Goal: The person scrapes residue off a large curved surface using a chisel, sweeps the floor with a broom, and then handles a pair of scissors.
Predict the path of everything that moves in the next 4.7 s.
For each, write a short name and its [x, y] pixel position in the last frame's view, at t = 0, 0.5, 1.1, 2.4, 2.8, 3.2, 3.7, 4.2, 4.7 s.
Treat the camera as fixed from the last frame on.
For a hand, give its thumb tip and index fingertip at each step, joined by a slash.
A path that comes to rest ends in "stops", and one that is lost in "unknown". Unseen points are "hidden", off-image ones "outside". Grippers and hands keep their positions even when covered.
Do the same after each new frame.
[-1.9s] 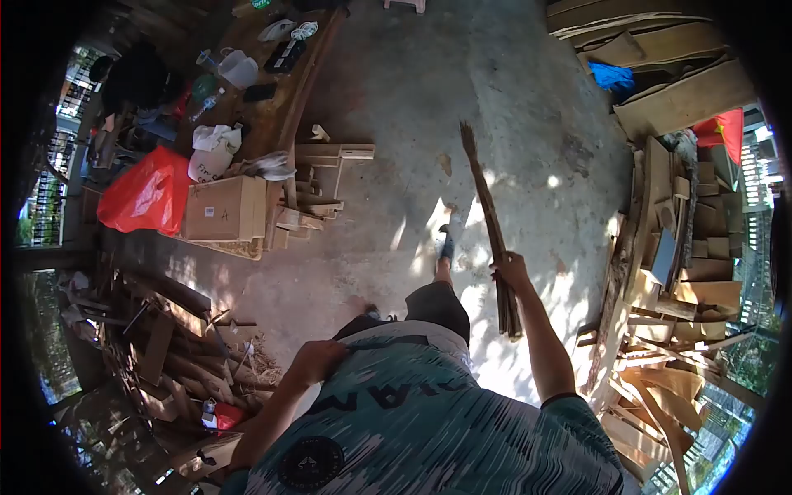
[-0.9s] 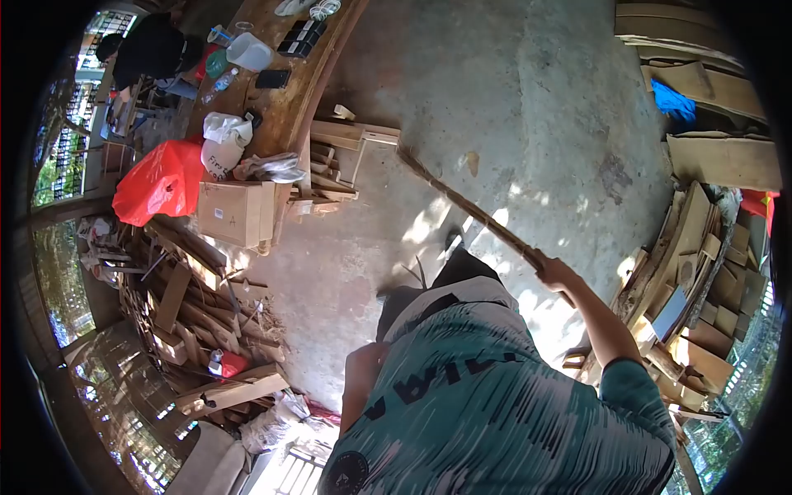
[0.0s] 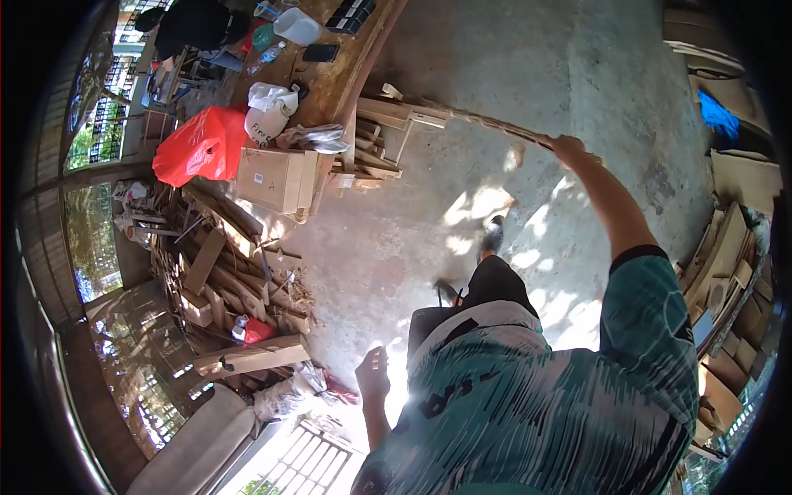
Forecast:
straw stick broom: [505, 126] [528, 223] [571, 246] [444, 307] [350, 374] [389, 322] [340, 378] [413, 332] [349, 348]
left hand: [385, 351]/[384, 347] [403, 349]/[402, 346] [388, 395]/[389, 393] [406, 422]/[408, 419] [391, 434]/[395, 432] [401, 433]/[405, 430] [394, 429]/[398, 426] [392, 418]/[396, 416] [358, 406]/[362, 402]
right hand: [560, 152]/[544, 137] [611, 278]/[598, 250] [582, 300]/[592, 275] [472, 348]/[471, 322] [383, 386]/[376, 369] [416, 351]/[412, 329] [364, 389]/[361, 372] [435, 368]/[436, 345] [383, 369]/[380, 350]

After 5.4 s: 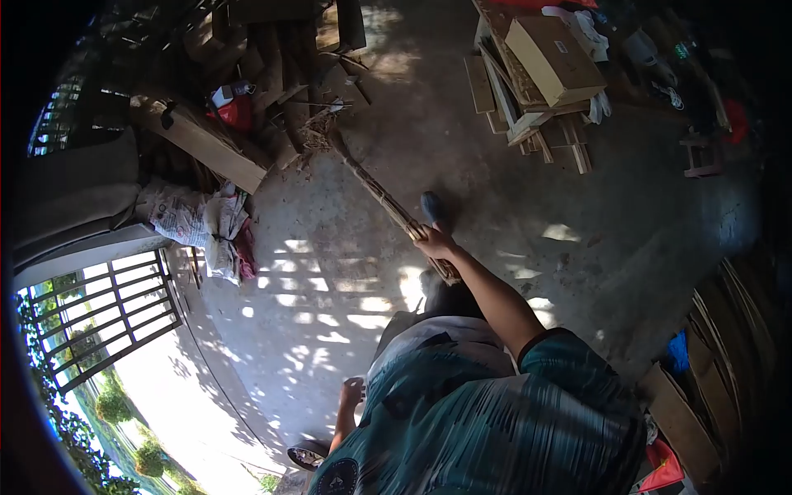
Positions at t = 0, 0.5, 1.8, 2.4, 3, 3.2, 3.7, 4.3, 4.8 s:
straw stick broom: [384, 198] [487, 118] [421, 144] [518, 319] [613, 375] [613, 391] [610, 405] [664, 375] [709, 339]
left hand: [360, 376]/[359, 374] [333, 272]/[336, 274] [368, 335]/[364, 332] [360, 257]/[359, 252] [515, 295]/[511, 294] [586, 289]/[582, 287] [624, 295]/[621, 293] [675, 273]/[672, 271] [689, 287]/[685, 282]
right hand: [419, 244]/[423, 229] [485, 167]/[500, 156] [433, 180]/[445, 182] [527, 360]/[531, 359] [590, 403]/[585, 405] [591, 407]/[586, 411] [594, 413]/[590, 415] [654, 381]/[653, 383] [702, 348]/[701, 349]

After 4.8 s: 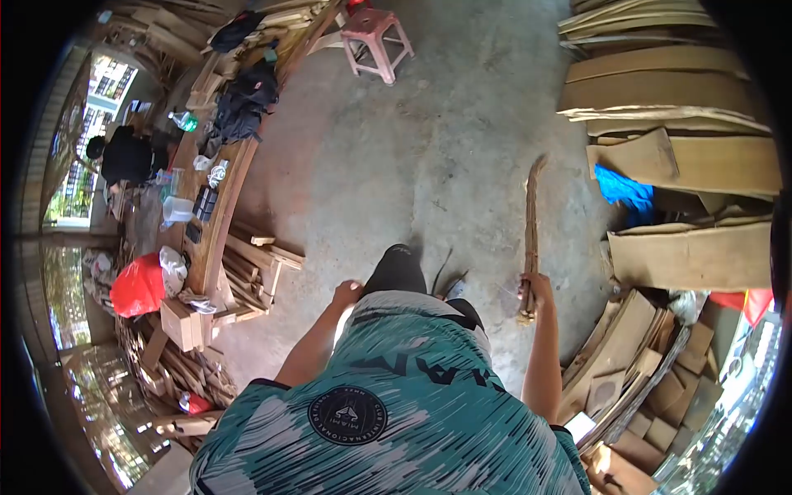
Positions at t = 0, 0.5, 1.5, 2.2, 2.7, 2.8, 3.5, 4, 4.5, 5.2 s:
straw stick broom: [532, 238] [530, 170] [574, 54] outside outside outside [292, 44] [277, 65] stops
left hand: [363, 287]/[361, 286] [395, 188]/[392, 193] [411, 61]/[411, 66] outside outside outside [308, 43]/[306, 50] [288, 65]/[287, 73] [279, 34]/[272, 41] [269, 40]/[272, 47]
right hand: [523, 275]/[523, 278] [534, 233]/[538, 235] [635, 69]/[638, 69] unknown

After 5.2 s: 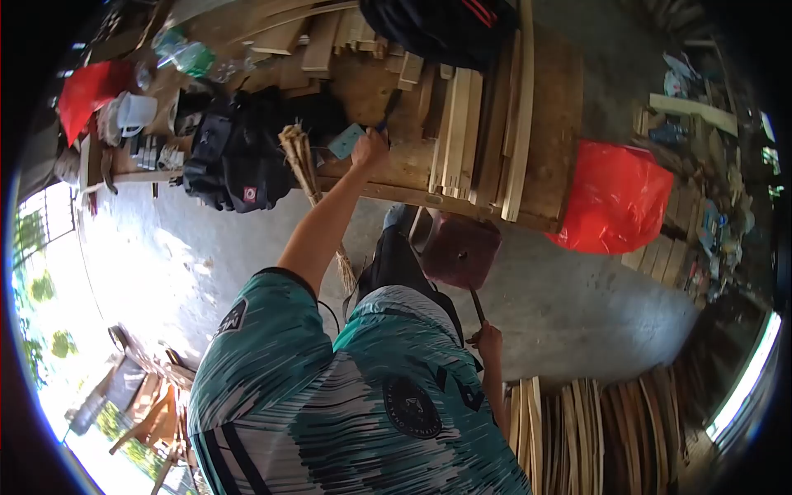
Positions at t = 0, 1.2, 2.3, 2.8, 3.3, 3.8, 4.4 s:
blue-handled chisel: [386, 118] [520, 347] [642, 314] [657, 350] [665, 346] [685, 314] [694, 302]
dark all-metal chisel: [478, 309] [475, 406] [625, 353] [641, 364] [656, 355] [686, 311] [693, 303]
left hand: [385, 131]/[373, 138] [516, 357]/[506, 357] [641, 321]/[632, 322] [656, 355]/[650, 357] [664, 350]/[659, 350] [684, 319]/[682, 318] [694, 309]/[690, 307]
right hand: [486, 321]/[476, 336] [473, 404]/[468, 403] [619, 363]/[612, 365] [647, 360]/[640, 362] [659, 354]/[654, 354] [633, 366]/[631, 369] [690, 311]/[690, 309]

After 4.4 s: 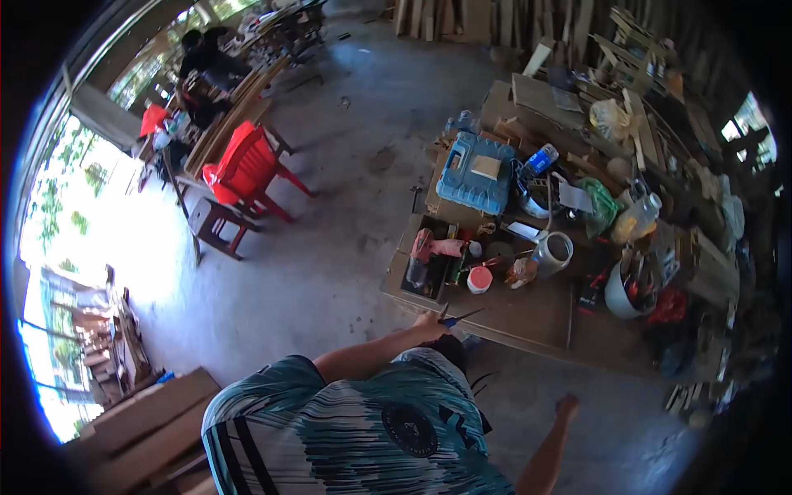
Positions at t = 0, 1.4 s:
blue-handled chisel: [457, 319] [577, 344]
dark all-metal chisel: [442, 314] [566, 348]
left hand: [450, 332]/[442, 329] [580, 359]/[566, 364]
right hand: [561, 393]/[565, 392] [616, 324]/[614, 325]

